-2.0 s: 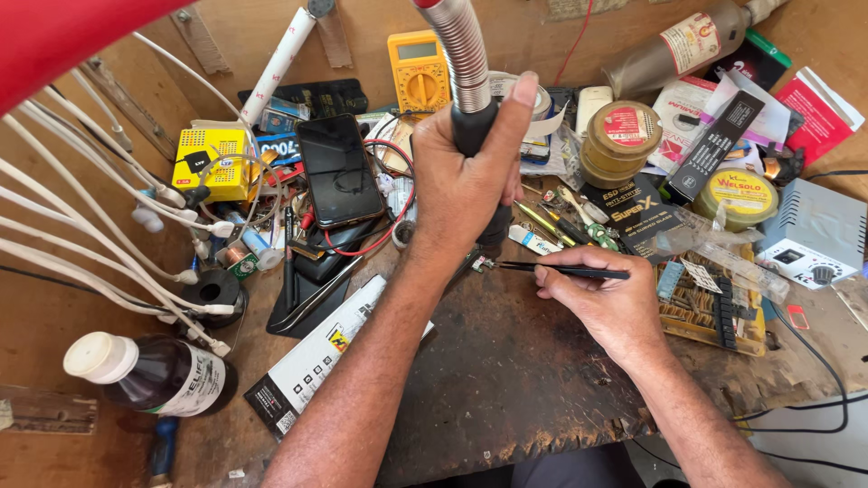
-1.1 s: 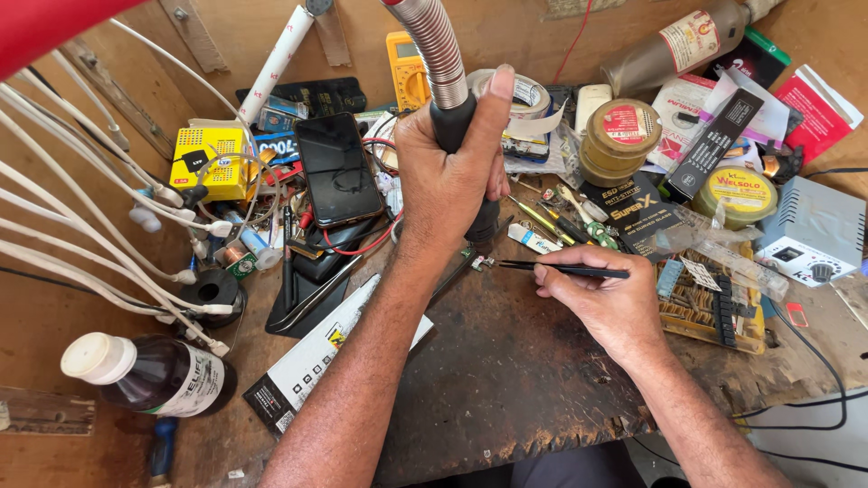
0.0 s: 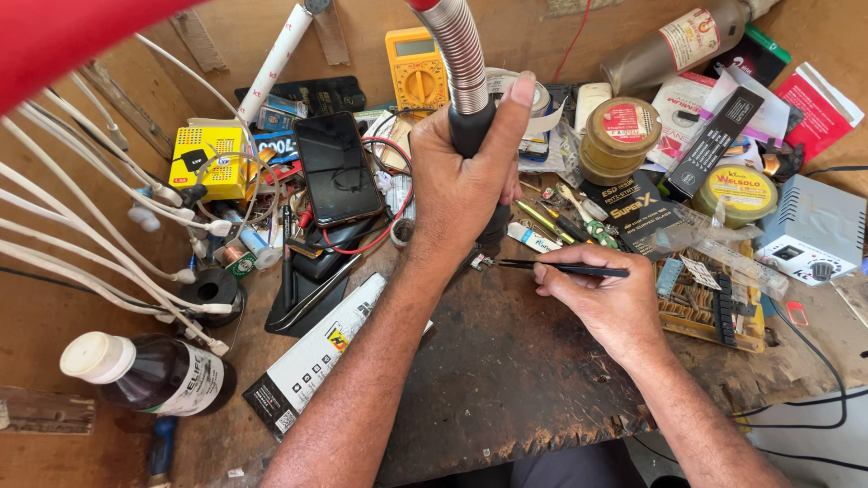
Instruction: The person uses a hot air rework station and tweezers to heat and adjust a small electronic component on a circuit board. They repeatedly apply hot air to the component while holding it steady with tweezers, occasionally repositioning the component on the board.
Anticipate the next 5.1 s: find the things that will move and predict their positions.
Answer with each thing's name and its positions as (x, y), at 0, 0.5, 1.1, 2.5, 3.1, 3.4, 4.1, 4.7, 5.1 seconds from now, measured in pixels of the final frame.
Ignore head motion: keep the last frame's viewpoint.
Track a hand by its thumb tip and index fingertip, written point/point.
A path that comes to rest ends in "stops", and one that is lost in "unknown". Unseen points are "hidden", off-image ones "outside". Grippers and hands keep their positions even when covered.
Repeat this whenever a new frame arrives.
left hand: (523, 96)/(526, 136) (515, 88)/(513, 143) (515, 85)/(510, 145) (508, 89)/(505, 152) (512, 87)/(507, 146) (513, 88)/(512, 146) (514, 84)/(509, 144) stops

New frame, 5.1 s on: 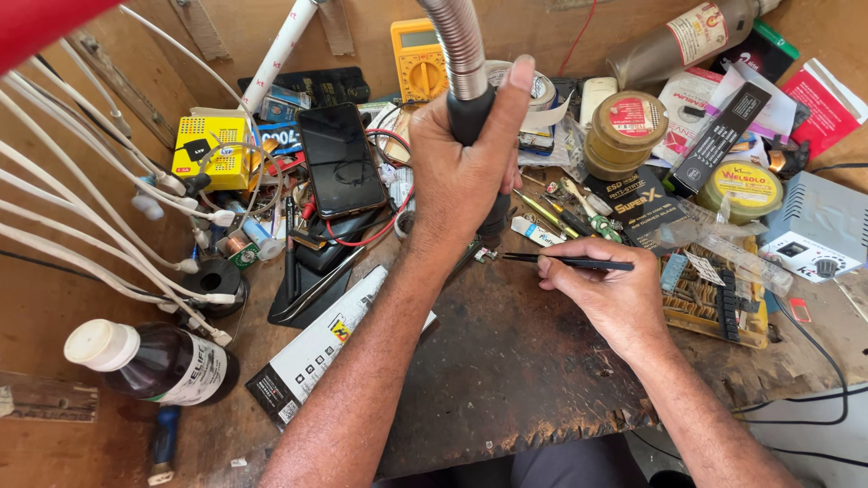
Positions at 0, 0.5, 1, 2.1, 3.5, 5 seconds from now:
left hand: (525, 74)/(521, 131) (533, 82)/(539, 110) (536, 85)/(540, 115) (534, 79)/(537, 117) (523, 74)/(517, 134) (537, 76)/(538, 115)

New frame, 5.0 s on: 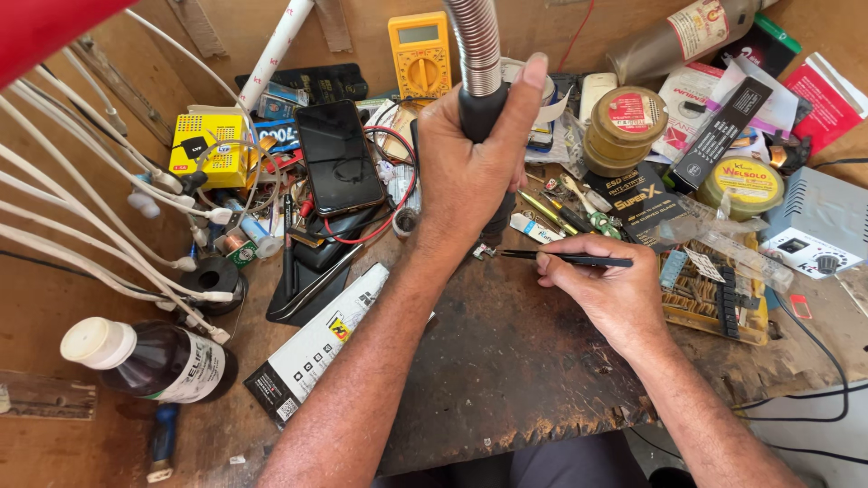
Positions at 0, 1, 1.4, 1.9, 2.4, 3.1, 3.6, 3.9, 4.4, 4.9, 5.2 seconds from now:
left hand: (538, 70)/(539, 109) (524, 67)/(522, 119) (522, 72)/(517, 129) (522, 72)/(514, 132) (521, 70)/(513, 133) (524, 76)/(517, 137) (524, 73)/(524, 125) (536, 73)/(533, 125) (534, 70)/(526, 133) (533, 70)/(535, 120) (532, 70)/(531, 127)

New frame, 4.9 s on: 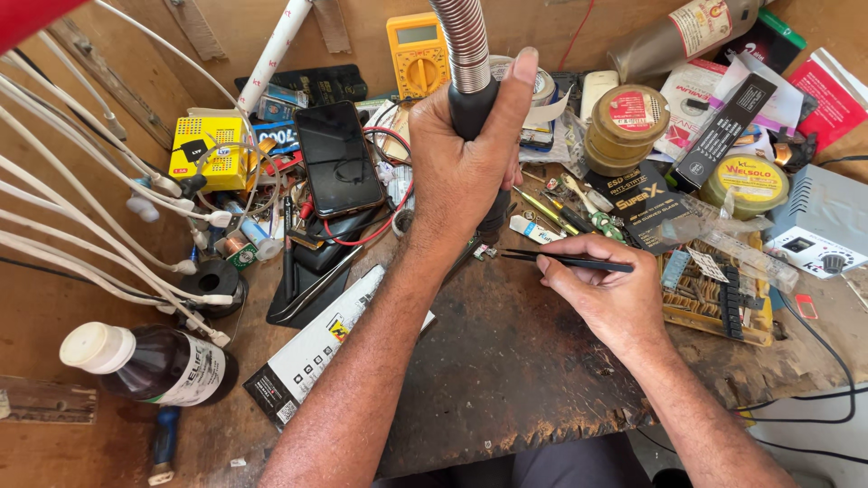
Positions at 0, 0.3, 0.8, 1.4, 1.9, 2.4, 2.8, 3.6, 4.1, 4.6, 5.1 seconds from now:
left hand: (529, 70)/(531, 121) (527, 70)/(528, 127) (528, 68)/(522, 132) (527, 71)/(522, 131) (526, 72)/(517, 137) (530, 73)/(524, 136) (541, 73)/(538, 128) (545, 70)/(545, 116) (539, 66)/(528, 132) (546, 69)/(538, 125) (540, 72)/(537, 126)

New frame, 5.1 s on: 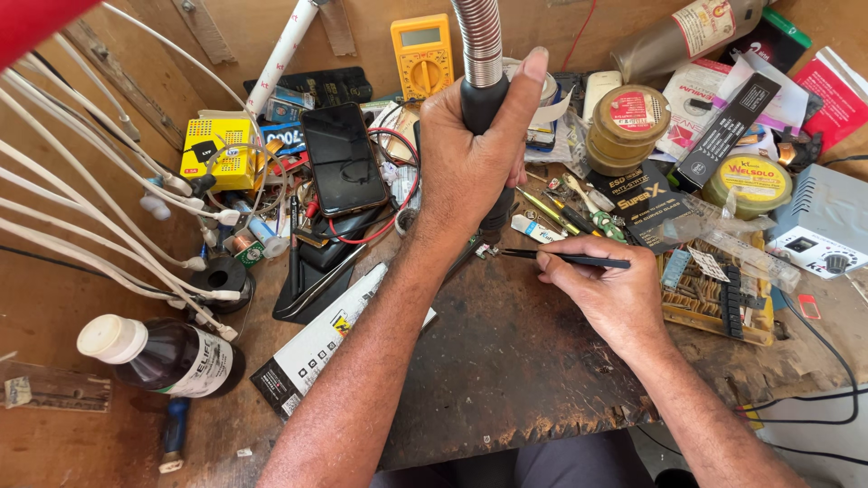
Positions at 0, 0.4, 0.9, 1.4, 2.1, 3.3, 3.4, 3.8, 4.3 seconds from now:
hot air gun with black handle and red hose: (481, 104) (477, 103) (481, 99) (490, 93) (495, 100) (492, 103) (500, 99) (500, 109) (486, 100)
left hand: (539, 69)/(537, 123) (536, 68)/(534, 118) (540, 62)/(534, 121) (550, 57)/(536, 116) (551, 69)/(538, 127) (549, 70)/(537, 127) (557, 69)/(539, 130) (552, 79)/(535, 130) (541, 73)/(528, 132)

